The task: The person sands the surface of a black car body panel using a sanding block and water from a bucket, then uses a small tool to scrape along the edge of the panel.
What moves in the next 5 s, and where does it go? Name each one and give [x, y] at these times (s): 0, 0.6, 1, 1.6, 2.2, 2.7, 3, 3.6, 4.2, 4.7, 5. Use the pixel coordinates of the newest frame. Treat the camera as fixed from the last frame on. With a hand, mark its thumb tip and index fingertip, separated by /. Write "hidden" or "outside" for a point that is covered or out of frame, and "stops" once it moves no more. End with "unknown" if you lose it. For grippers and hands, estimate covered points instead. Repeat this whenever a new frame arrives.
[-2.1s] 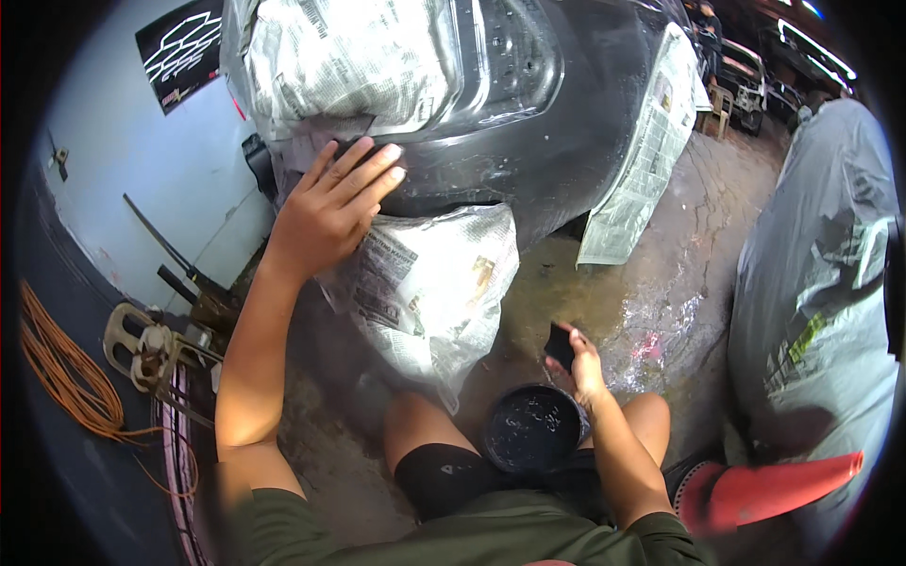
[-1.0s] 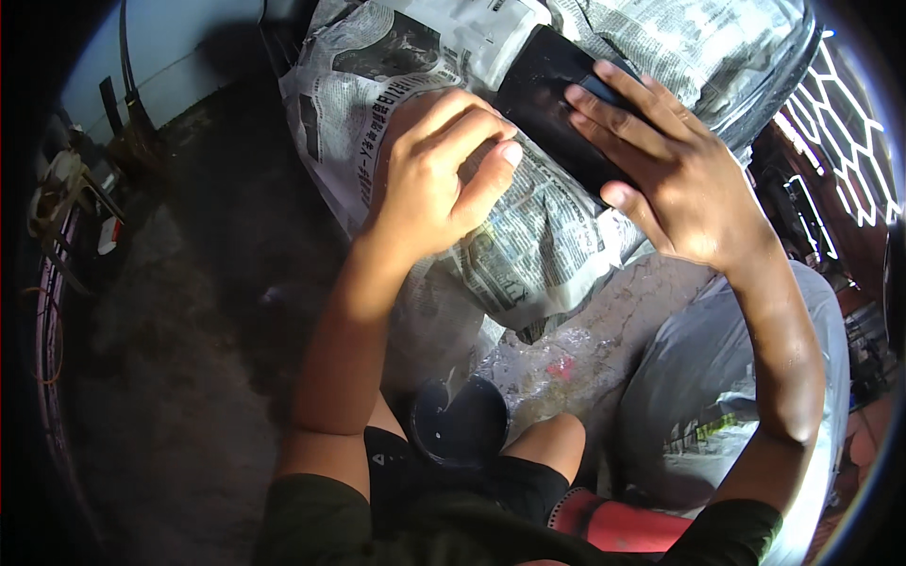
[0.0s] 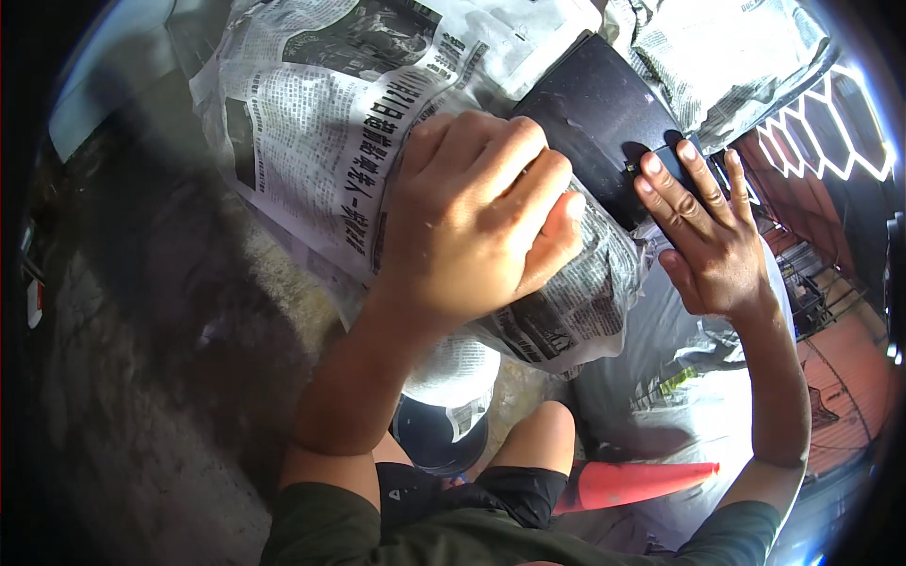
dark folded sandpaper pad: [665, 170] [643, 115] [614, 109] [610, 83] [673, 159] [610, 95] [664, 138] [674, 138] [650, 80] [666, 83] [664, 87]
left hand: [558, 194]/[550, 175] [569, 215]/[547, 181] [565, 211]/[546, 177] [572, 215]/[557, 178] [569, 219]/[553, 183] [577, 218]/[562, 180] [576, 221]/[559, 182] [569, 211]/[549, 174] [566, 221]/[552, 180] stops
right hand: [669, 250]/[639, 178] [647, 215]/[598, 139] [639, 213]/[583, 139] [621, 189]/[566, 114] [663, 249]/[630, 180] [629, 202]/[574, 126] [657, 226]/[618, 155] [662, 231]/[627, 157] [632, 189]/[598, 98] [656, 187]/[621, 93] [672, 195]/[625, 105]

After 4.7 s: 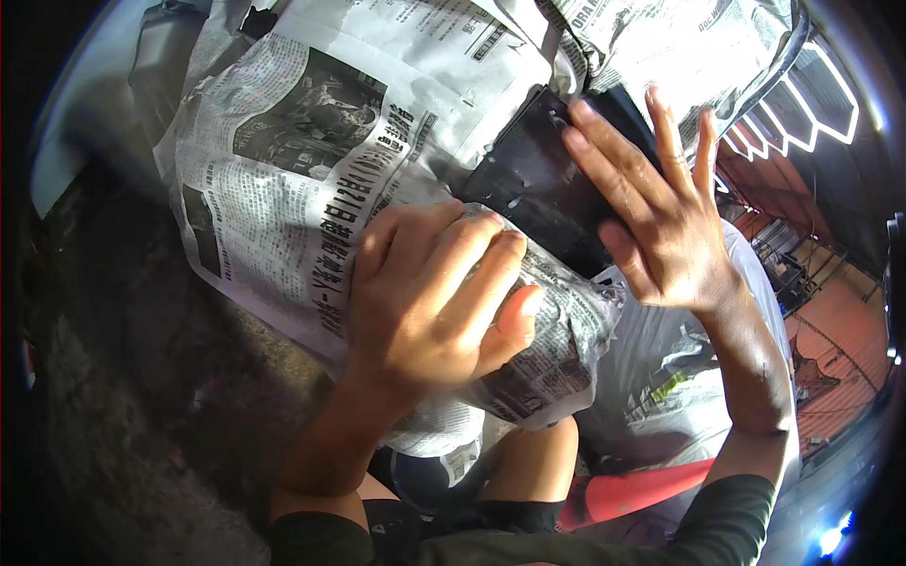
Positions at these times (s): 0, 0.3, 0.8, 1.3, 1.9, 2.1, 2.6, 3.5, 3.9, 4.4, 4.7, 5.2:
dark folded sandpaper pad: [620, 116] [618, 120] [621, 125] [589, 106] [636, 141] [593, 105] [624, 138] [709, 296] [688, 190] [663, 164] [674, 184] [607, 107]
left hand: [527, 286]/[510, 244] [532, 286]/[506, 244] [524, 290]/[496, 242] [530, 292]/[503, 245] [536, 294]/[508, 248] [522, 293]/[499, 243] [535, 291]/[503, 243] [522, 296]/[502, 244] [516, 297]/[494, 243] [517, 299]/[488, 242] [517, 301]/[487, 241] [526, 298]/[498, 244]
right hand: [617, 223]/[574, 135] [634, 230]/[579, 147] [625, 231]/[578, 151] [601, 222]/[547, 129] [640, 250]/[595, 164] [606, 222]/[555, 131] [629, 251]/[586, 161] [686, 304]/[695, 274] [652, 199]/[674, 164] [625, 168]/[649, 138] [633, 179]/[655, 155] [568, 119]/[590, 83]

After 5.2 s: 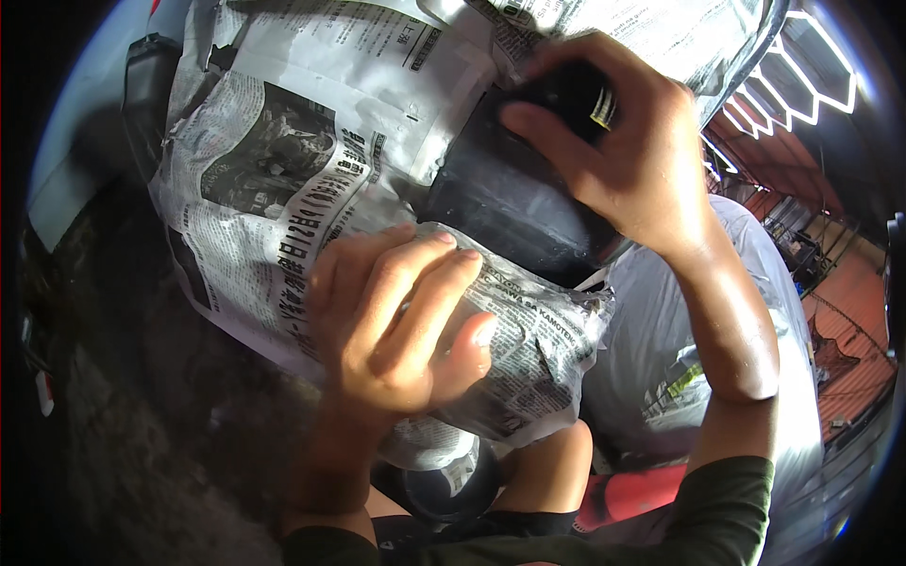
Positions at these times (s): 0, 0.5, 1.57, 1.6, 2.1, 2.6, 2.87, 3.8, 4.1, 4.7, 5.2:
dark folded sandpaper pad: [563, 96] [597, 121] [686, 239] [686, 233] [598, 150] [570, 145] [638, 184] [600, 149] [534, 87] [567, 100] [590, 125]
left hand: [490, 316]/[459, 260] [480, 316]/[450, 258] [611, 362]/[594, 239] [609, 381]/[607, 271] [540, 321]/[504, 280] [533, 321]/[501, 282] [533, 315]/[501, 280] [533, 315]/[499, 280] [540, 314]/[512, 280] [540, 311]/[515, 275] [534, 314]/[512, 276]
right hand: [523, 116]/[541, 72] [546, 131]/[571, 93] [653, 241]/[683, 212] [657, 229]/[688, 199] [563, 160]/[593, 115] [544, 162]/[569, 126] [588, 176]/[620, 149] [560, 149]/[591, 120] [499, 109]/[523, 67] [513, 103]/[543, 72] [547, 125]/[574, 104]

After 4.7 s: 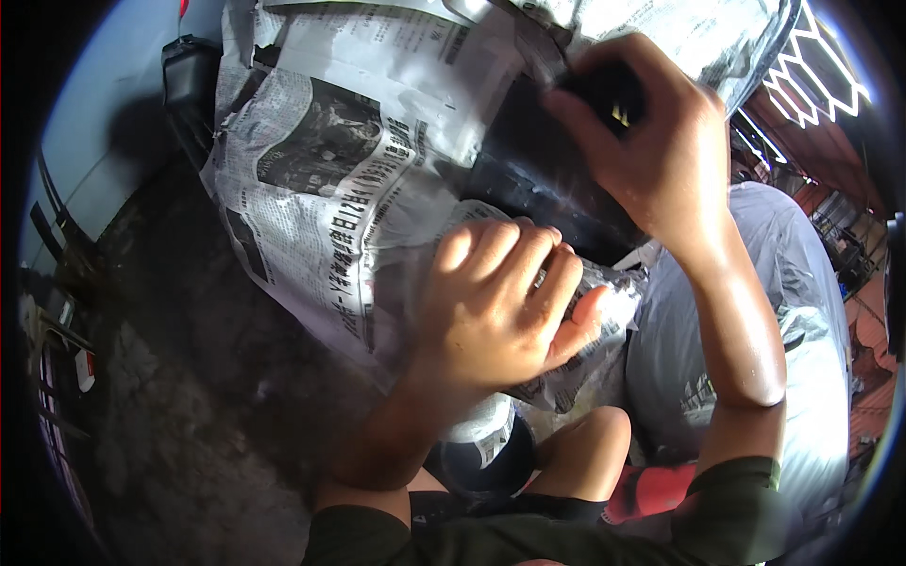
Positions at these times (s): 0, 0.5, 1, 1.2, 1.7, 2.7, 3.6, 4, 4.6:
dark folded sandpaper pad: [606, 93] [630, 116] [706, 251] [699, 222] [698, 200] [686, 185] [726, 259] [721, 253] [678, 192]
left hand: [585, 292]/[562, 256] [579, 295]/[560, 257] [591, 250]/[556, 109] [611, 331]/[619, 246] [582, 305]/[545, 258] [593, 306]/[548, 261] [584, 277]/[554, 222] [657, 379]/[654, 308] [583, 292]/[557, 277]
right hand: [556, 97]/[582, 67] [591, 116]/[615, 96] [679, 243]/[702, 230] [672, 216]/[700, 201] [665, 200]/[694, 177] [649, 172]/[677, 148] [701, 253]/[727, 240] [693, 243]/[717, 233] [639, 200]/[672, 172]

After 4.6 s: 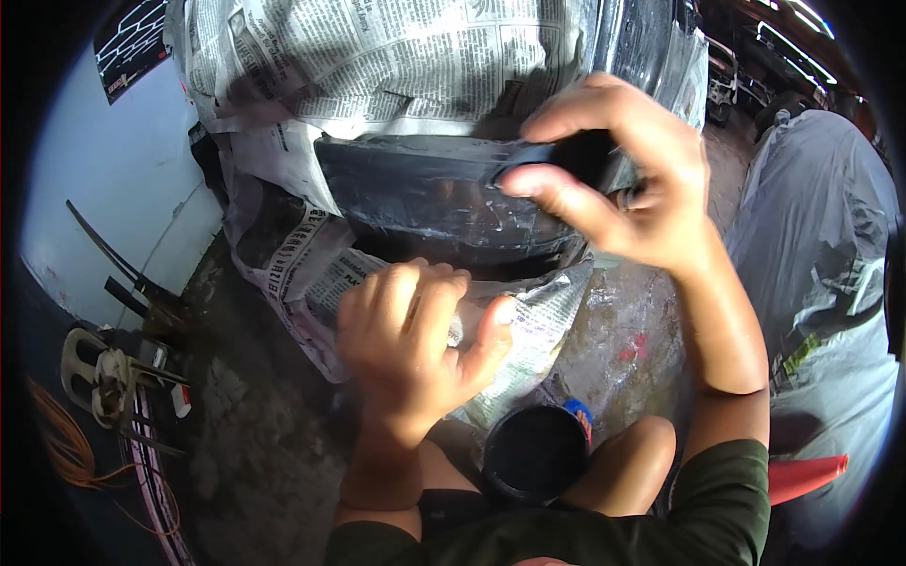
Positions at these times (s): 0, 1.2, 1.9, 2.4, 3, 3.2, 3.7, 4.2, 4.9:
dark folded sandpaper pad: [573, 156] [533, 159] [636, 299] [624, 314] [646, 273] [605, 216] [617, 183] [613, 189] [593, 372]
left hand: [500, 303]/[461, 293] [498, 295]/[453, 288] [586, 334]/[561, 321] [543, 321]/[539, 298] [543, 327]/[513, 286] [482, 284]/[447, 290] [486, 282]/[445, 301] [484, 286]/[446, 300] [511, 295]/[471, 303]
right hand: [520, 186]/[545, 134] [494, 146]/[505, 124] [620, 308]/[620, 265] [625, 333]/[624, 304] [602, 300]/[631, 257] [573, 233]/[598, 188] [603, 196]/[617, 165] [588, 212]/[599, 185] [591, 376]/[597, 371]

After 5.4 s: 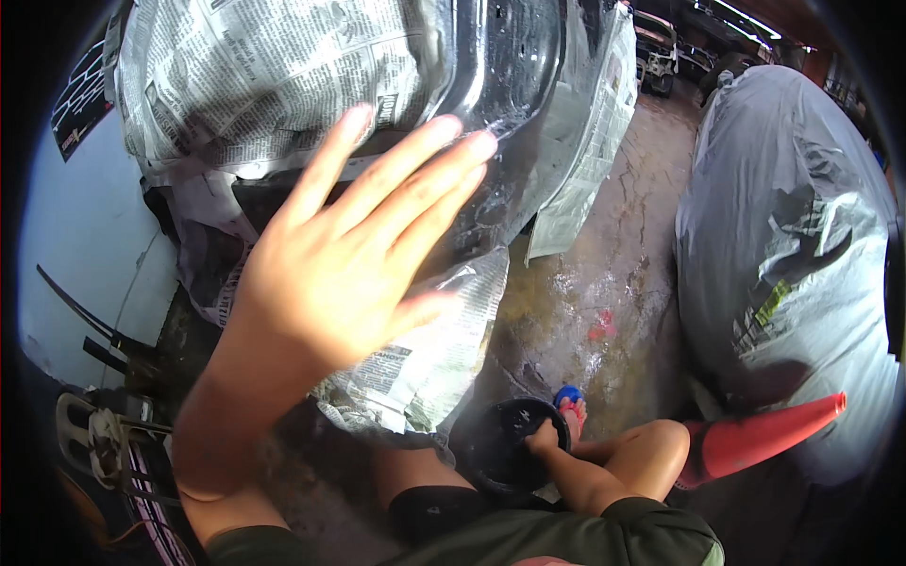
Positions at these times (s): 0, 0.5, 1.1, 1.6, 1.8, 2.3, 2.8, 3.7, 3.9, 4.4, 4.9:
dark folded sandpaper pad: [555, 329] [561, 295] [552, 146] [552, 153] [560, 147] [558, 161] [540, 138] [514, 135] [546, 129] [402, 141] [463, 152]
left hand: [459, 308]/[459, 172] [490, 343]/[433, 231] [393, 313]/[348, 298] [382, 317]/[341, 301] [383, 316]/[343, 301] [396, 313]/[351, 301] [410, 313]/[366, 301] [434, 312]/[377, 295] [441, 303]/[380, 295] [447, 310]/[386, 295] [453, 310]/[396, 296]
right hand: [527, 441]/[541, 425] [543, 282]/[545, 283] [530, 123]/[536, 129] [515, 127]/[523, 139] [526, 121]/[530, 137] [513, 136]/[527, 146] [497, 158]/[504, 127] [464, 170]/[469, 144] [494, 172]/[497, 129] [356, 171]/[375, 145] [413, 174]/[418, 149]

